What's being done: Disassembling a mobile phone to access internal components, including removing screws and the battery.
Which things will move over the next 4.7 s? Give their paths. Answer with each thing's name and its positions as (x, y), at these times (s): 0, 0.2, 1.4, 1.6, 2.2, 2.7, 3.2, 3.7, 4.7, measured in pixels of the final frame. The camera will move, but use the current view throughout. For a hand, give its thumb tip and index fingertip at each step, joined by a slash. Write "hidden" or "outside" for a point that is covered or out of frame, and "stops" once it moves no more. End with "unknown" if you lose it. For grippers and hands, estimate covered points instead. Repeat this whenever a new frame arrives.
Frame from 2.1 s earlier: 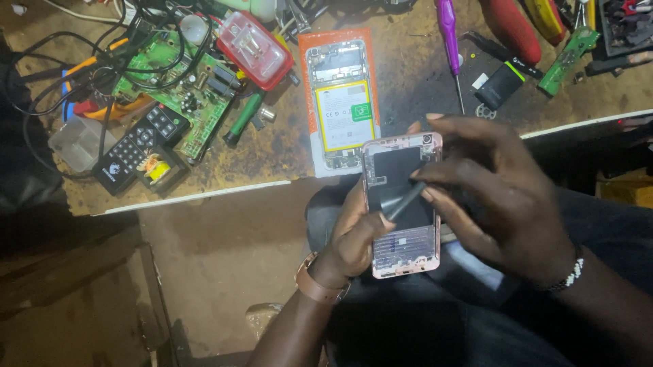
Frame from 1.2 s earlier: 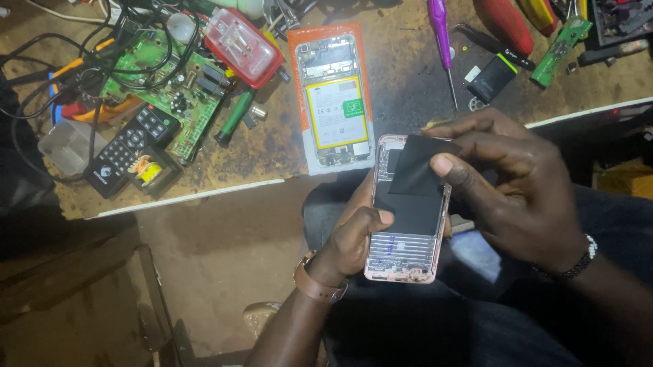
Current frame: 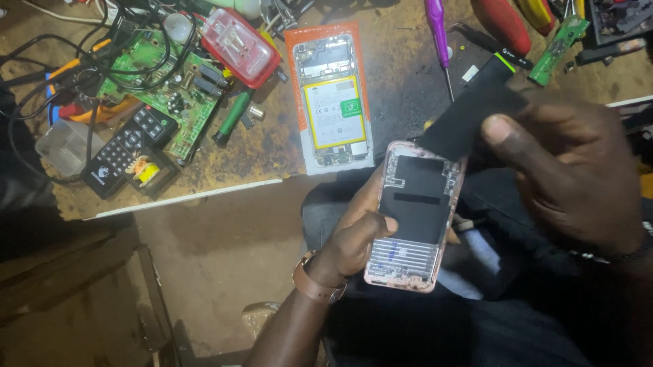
pink phone back cover: (413, 217) (414, 222) (419, 228) (417, 227) (417, 227) (416, 215) (410, 205) (402, 217) (401, 209)
thin black sheet: (471, 114) (472, 172) (438, 188) (430, 188) (431, 186) (423, 172) (408, 169) (396, 180) (393, 172)
left hand: (399, 223)/(424, 147) (404, 224)/(434, 147) (405, 220)/(423, 156) (402, 216)/(430, 163) (399, 195)/(431, 157) (393, 184)/(419, 171) (383, 182)/(410, 153) (367, 174)/(382, 202) (353, 169)/(371, 205)
right hand: (487, 122)/(477, 143) (482, 159)/(459, 155) (457, 159)/(428, 160) (439, 164)/(423, 163) (438, 170)/(423, 168) (484, 116)/(465, 79) (427, 152)/(439, 193) (411, 161)/(417, 197) (419, 148)/(412, 186)

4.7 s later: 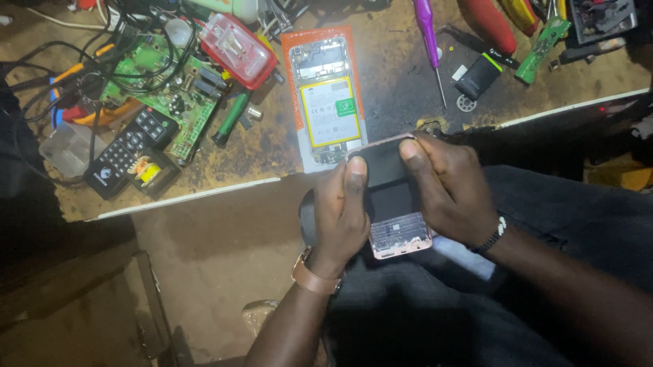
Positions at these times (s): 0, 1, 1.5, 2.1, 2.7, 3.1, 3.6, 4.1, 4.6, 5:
pink phone back cover: (393, 198) (382, 191) (387, 198) (385, 194) (384, 195) (386, 198) (390, 189) (427, 125) (431, 105) (427, 112)
thin black sheet: (385, 163) (375, 157) (386, 169) (378, 158) (376, 159) (380, 163) (385, 146) (431, 76) (438, 60) (432, 70)
opened white phone body: (326, 99) (326, 99) (326, 99) (326, 99) (326, 99) (326, 99) (326, 99) (326, 99) (331, 97) (345, 98)
yellow-edged phone battery: (330, 112) (330, 112) (330, 112) (330, 112) (330, 112) (330, 112) (330, 112) (330, 112) (338, 109) (354, 109)
left hand: (346, 161)/(365, 196) (356, 149)/(378, 169) (374, 167)/(369, 185) (354, 158)/(371, 147) (348, 152)/(371, 148) (351, 155)/(357, 184) (357, 160)/(378, 152) (284, 156)/(271, 136) (367, 129)/(300, 95) (356, 101)/(326, 105)
right hand: (408, 138)/(403, 176) (414, 143)/(397, 141) (413, 147)/(419, 163) (394, 153)/(394, 163) (391, 157)/(407, 175) (399, 144)/(410, 182) (408, 132)/(410, 163) (472, 80)/(449, 81) (474, 64)/(449, 63) (459, 70)/(434, 80)

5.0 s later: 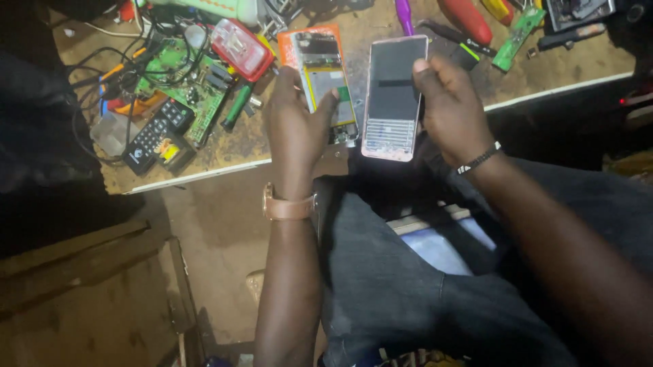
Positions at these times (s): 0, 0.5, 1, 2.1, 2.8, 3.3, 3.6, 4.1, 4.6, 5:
pink phone back cover: (394, 99) (388, 100) (369, 125) (378, 142) (372, 145) (392, 137) (398, 134) (391, 58) (389, 51) (389, 51)
thin black sheet: (396, 62) (389, 60) (371, 88) (366, 115) (361, 116) (383, 106) (388, 102) (383, 31) stops
opened white phone body: (323, 89) (282, 108) (311, 109) (291, 108) (287, 112) (306, 103) (300, 100) (302, 116) (312, 117) (338, 128)
yellow-edged phone battery: (331, 98) (292, 121) hidden hidden hidden hidden (328, 100) (304, 138) (316, 132) (340, 147)
left hand: (333, 91)/(307, 94) (262, 113)/(303, 92) (286, 120)/(268, 108) (280, 114)/(272, 77) (307, 135)/(276, 80) (339, 115)/(264, 73) (332, 112)/(259, 76) (287, 145)/(316, 107) (287, 135)/(333, 112) (319, 145)/(343, 111)
right hand: (417, 61)/(399, 71) (419, 58)/(394, 62) (376, 92)/(370, 77) (378, 95)/(372, 109) (375, 111)/(366, 109) (398, 86)/(390, 97) (408, 80)/(402, 94) (390, 77)/(398, 21) (328, 152)/(335, 84) (343, 170)/(327, 110)

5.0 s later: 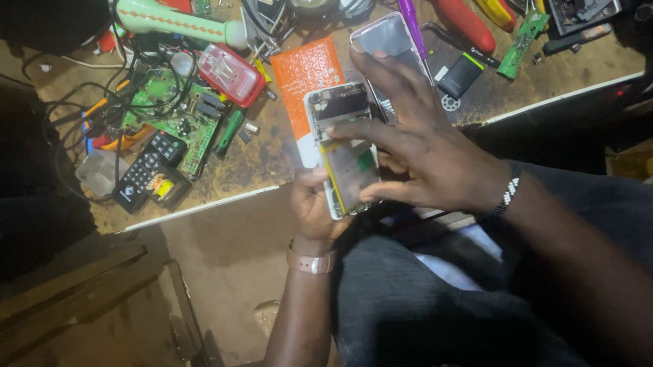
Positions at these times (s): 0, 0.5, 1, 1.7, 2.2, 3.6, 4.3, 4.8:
opened white phone body: (344, 150) (356, 156) (364, 156) (361, 168) (353, 166) (374, 178) (369, 174) (339, 162)
yellow-edged phone battery: (350, 173) (409, 90) (432, 93) (436, 101) (395, 143) (380, 191) (372, 188) (346, 180)
left hand: (324, 169)/(347, 132) (340, 176)/(400, 126) (369, 171)/(398, 138) (357, 146)/(382, 141) (344, 143)/(341, 167) (383, 165)/(404, 143) (371, 163)/(381, 133) (344, 157)/(350, 134)
right hand: (357, 200)/(334, 137) (437, 62)/(446, 54) (457, 50)/(459, 46) (453, 57)/(454, 50) (405, 109)/(403, 98) (399, 126)/(357, 130) (427, 95)/(405, 74) (358, 180)/(345, 147)

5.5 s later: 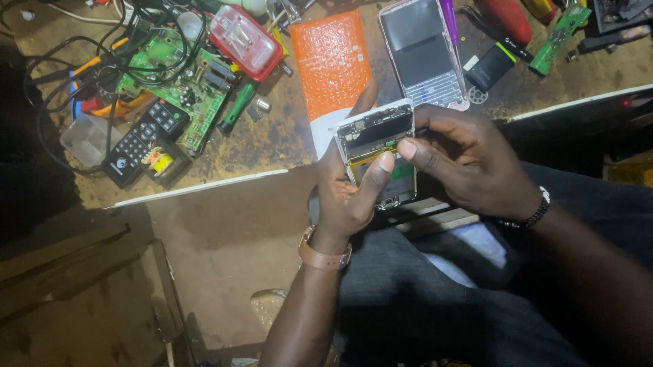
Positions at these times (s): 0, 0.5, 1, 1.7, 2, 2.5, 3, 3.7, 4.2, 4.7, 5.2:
pink phone back cover: (423, 57) (423, 57) (423, 57) (423, 57) (423, 57) (423, 57) (423, 57) (419, 58) (376, 176) (395, 176) (408, 176)
thin black sheet: (413, 25) (413, 25) (413, 25) (413, 25) (413, 25) (413, 25) (413, 25) (409, 24) (352, 143) (382, 151) (398, 157)
opened white phone body: (379, 157) (384, 159) (378, 154) (377, 152) (363, 149) (374, 152) (339, 119) (339, 75) stops
yellow-edged phone battery: (386, 176) (391, 178) (386, 175) (387, 174) (373, 167) (382, 170) (349, 132) (343, 86) stops
left hand: (390, 154)/(367, 91) (395, 158)/(373, 95) (384, 150)/(355, 87) (385, 150)/(354, 90) (369, 139)/(342, 83) (384, 144)/(353, 86) (339, 94)/(302, 65) (363, 130)/(343, 102) (356, 147)/(345, 86) (392, 166)/(391, 106) (395, 158)/(399, 103)
right hand: (401, 147)/(399, 158) (404, 148)/(399, 153) (409, 134)/(390, 140) (398, 142)/(375, 129) (460, 91)/(456, 70) (401, 139)/(397, 127) (442, 98)/(472, 90) (461, 81)/(478, 102) (434, 201)/(448, 199) (432, 158)/(431, 136) (424, 152)/(441, 136)

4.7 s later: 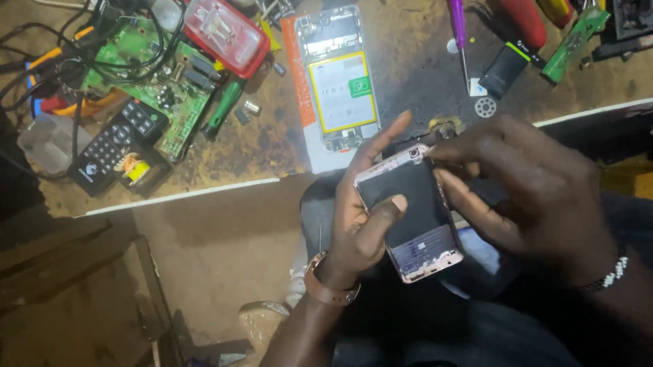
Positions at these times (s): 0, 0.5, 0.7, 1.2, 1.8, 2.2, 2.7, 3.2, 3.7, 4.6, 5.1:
pink phone back cover: (409, 214) (425, 217) (419, 216) (420, 219) (424, 214) (421, 211) (423, 207) (416, 203) stops
thin black sheet: (396, 186) (416, 192) (410, 189) (413, 193) (418, 183) (413, 183) (417, 176) stops
left hand: (403, 195)/(399, 121) (407, 187)/(410, 119) (402, 188)/(396, 115) (402, 189)/(406, 121) (394, 175)/(400, 121) (400, 180)/(391, 117) (405, 178)/(390, 116) (400, 178)/(384, 116) (398, 175)/(380, 110) (399, 180)/(368, 108) (408, 172)/(373, 106)
right hand: (442, 179)/(442, 156) (435, 174)/(455, 157) (434, 181)/(442, 163) (434, 183)/(453, 166) (441, 158)/(444, 169) (432, 169)/(433, 133) (430, 183)/(435, 165) (431, 194)/(450, 133) (434, 172)/(419, 167) (431, 184)/(412, 162) (430, 173)/(422, 134)

